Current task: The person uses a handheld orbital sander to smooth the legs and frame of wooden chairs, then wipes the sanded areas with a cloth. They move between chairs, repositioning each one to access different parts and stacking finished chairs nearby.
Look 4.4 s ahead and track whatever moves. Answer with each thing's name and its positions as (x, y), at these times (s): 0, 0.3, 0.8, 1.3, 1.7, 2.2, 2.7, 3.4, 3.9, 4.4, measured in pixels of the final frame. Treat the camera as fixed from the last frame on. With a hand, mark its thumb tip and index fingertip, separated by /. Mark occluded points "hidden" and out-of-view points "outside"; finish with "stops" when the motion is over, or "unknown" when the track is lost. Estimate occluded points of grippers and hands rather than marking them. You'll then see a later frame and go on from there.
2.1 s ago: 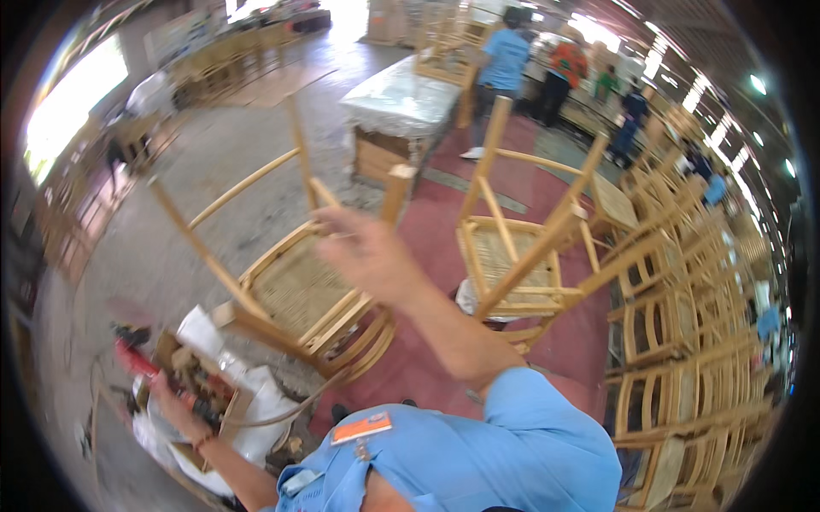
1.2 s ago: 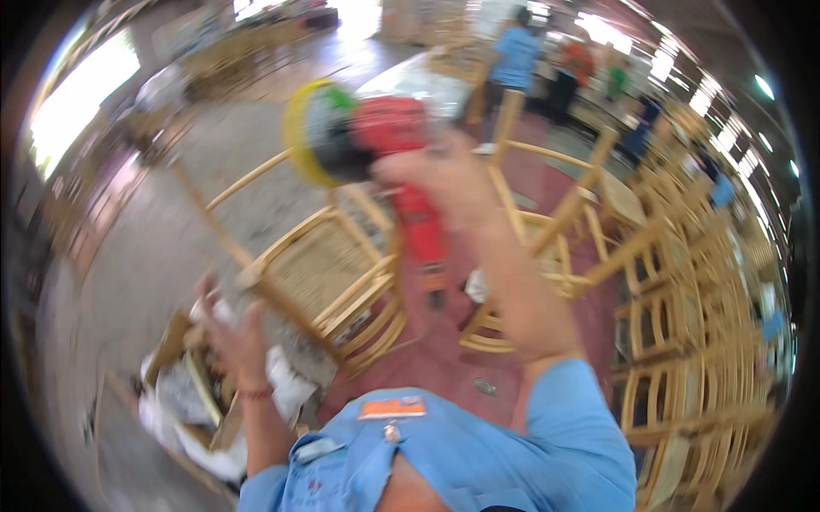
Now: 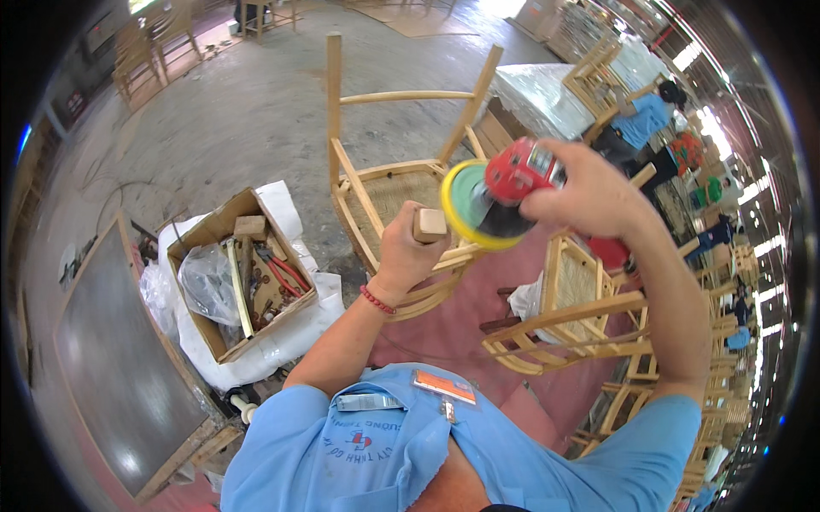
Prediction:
red orbital sander with yellow pad: (523, 189) (681, 192) (624, 201) (628, 198) (681, 202) (662, 188) (620, 194) (627, 181) (677, 198) (649, 177)
left hand: (450, 232)/(427, 215) (423, 275)/(405, 248) (576, 212)/(570, 190) (579, 214)/(569, 201) (578, 213)/(570, 201) (570, 205)/(560, 192) (563, 204)/(552, 186) (565, 204)/(555, 189) (569, 214)/(559, 198) (582, 221)/(575, 207)
right hand: (543, 206)/(534, 161) (683, 194)/(684, 173) (631, 219)/(634, 185) (631, 216)/(644, 188) (680, 216)/(694, 191) (670, 210)/(671, 176) (631, 213)/(629, 178) (634, 200)/(630, 167) (684, 210)/(679, 186) (662, 185)/(654, 165)

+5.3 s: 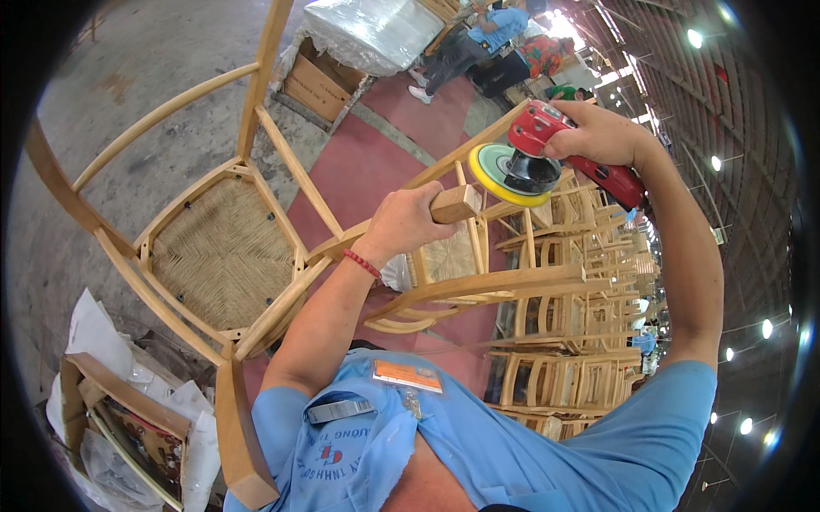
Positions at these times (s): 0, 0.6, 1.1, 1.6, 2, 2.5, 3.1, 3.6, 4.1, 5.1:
red orbital sander with yellow pad: (548, 151) (552, 173) (556, 185) (591, 78) outside outside outside outside hidden outside
left hand: (454, 228)/(442, 200) (455, 227)/(442, 200) (454, 228)/(439, 202) (474, 209)/(476, 202) (392, 146)/(394, 140) (287, 24)/(267, 23) (281, 28)/(267, 29) (58, 141)/(42, 180) (66, 146)/(55, 153) unknown
right hand: (550, 152)/(538, 126) (554, 161)/(551, 178) (561, 170)/(551, 190) (614, 65)/(596, 70) outside outside outside unknown

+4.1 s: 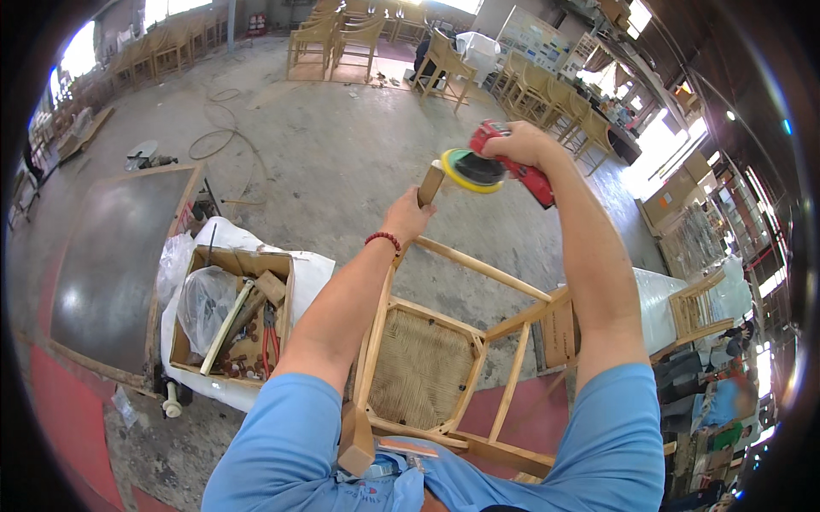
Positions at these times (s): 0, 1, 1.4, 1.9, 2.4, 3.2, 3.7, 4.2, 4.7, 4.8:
red orbital sander with yellow pad: (496, 157) (701, 358) outside (373, 484) (199, 295) (272, 275) (271, 286) stops
left hand: (434, 208)/(422, 197) (397, 200)/(393, 189) outside (323, 463)/(324, 429) (191, 322)/(208, 330) (257, 289)/(262, 299) (117, 315)/(117, 308) (126, 379)/(124, 372) (180, 386)/(186, 392) (177, 386)/(184, 391)
right hand: (488, 155)/(498, 145) (713, 354)/(715, 347) outside outside outside/(361, 509) (266, 473)/(274, 450) outside/(321, 509) outside outside outside

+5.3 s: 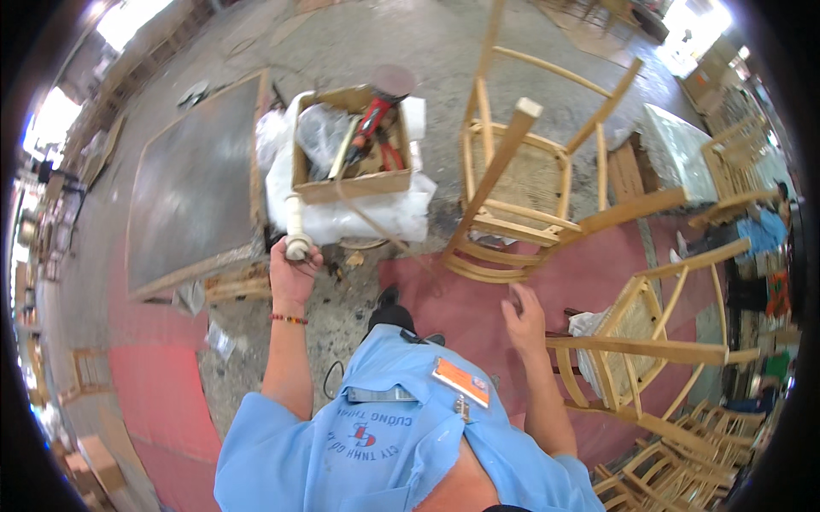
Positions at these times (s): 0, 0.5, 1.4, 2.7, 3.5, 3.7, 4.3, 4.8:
white plastic applicator tool: (296, 236) (574, 177) (570, 106) (717, 204) (709, 190) (706, 186) (712, 231) (698, 130)
left hand: (282, 239)/(300, 236) (515, 170)/(517, 155) (544, 159)/(530, 134) (528, 162)/(522, 146) (530, 167)/(525, 147) (532, 167)/(527, 146) (529, 166)/(523, 143) (501, 123)/(516, 147)
right hand: (506, 306)/(513, 285) (558, 177)/(578, 150) (546, 109)/(558, 98) (706, 197)/(708, 207) (697, 193)/(705, 196) (694, 191)/(703, 197) (698, 222)/(699, 226) (687, 118)/(686, 120)

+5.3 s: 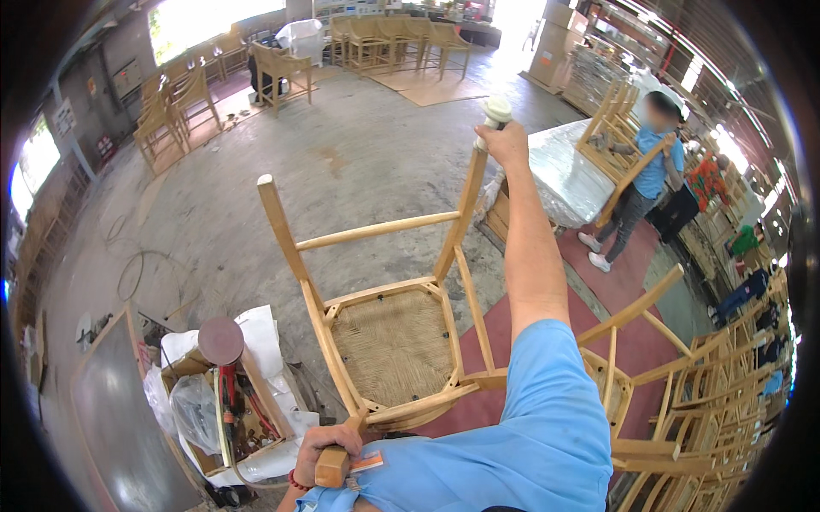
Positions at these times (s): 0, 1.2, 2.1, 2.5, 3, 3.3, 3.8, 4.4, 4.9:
white plastic applicator tool: (495, 119) (269, 138) (290, 187) (277, 364) (241, 505) (246, 501) (245, 496) (224, 481) hidden
left hand: (352, 457)/(354, 457) (320, 448)/(365, 447) (317, 414)/(347, 408) (269, 388)/(284, 381) outside (254, 506)/(259, 509) (247, 503)/(253, 508) (236, 491)/(241, 494) (449, 501)/(442, 500)
right hand: (477, 129)/(491, 130) (258, 163)/(271, 158) (281, 200)/(276, 177) (297, 350)/(269, 333) (430, 391)/(425, 375) (454, 452)/(454, 441) (453, 469)/(458, 457) outside outside

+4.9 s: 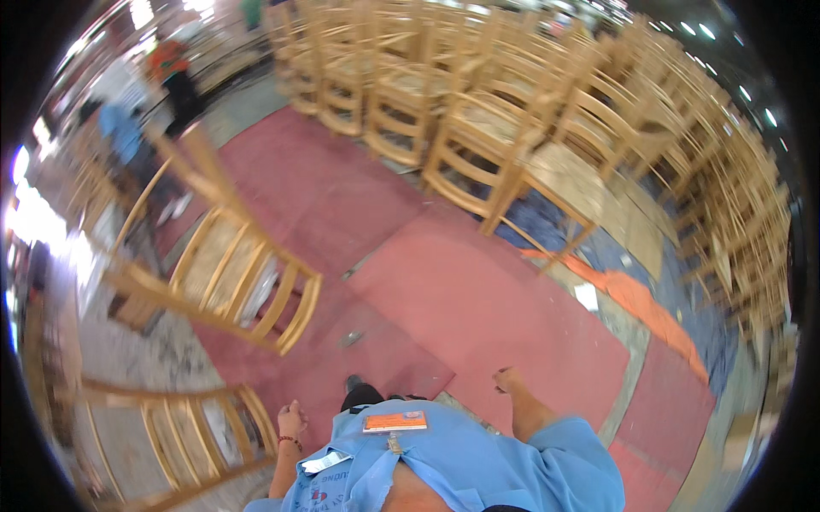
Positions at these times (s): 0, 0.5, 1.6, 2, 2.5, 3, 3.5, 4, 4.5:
wooden ladder-back chair with woven seat: (709, 250) (709, 250) (709, 250) (709, 250) (709, 250) (709, 250) (711, 258) (689, 267) (691, 260)
left hand: (295, 402)/(299, 407) (366, 324)/(360, 326) (583, 292)/(572, 293) (673, 287)/(665, 288) (667, 289)/(661, 291) (691, 273)/(686, 275) (732, 244)/(726, 240) (728, 251)/(723, 247) (729, 242)/(726, 238)
right hand: (493, 377)/(495, 378) (520, 357)/(520, 358) (671, 355)/(668, 355) (668, 369)/(665, 370) (707, 351)/(705, 352) (710, 333)/(708, 337) (718, 325)/(714, 330) (721, 278)/(715, 281) (725, 271)/(719, 271)

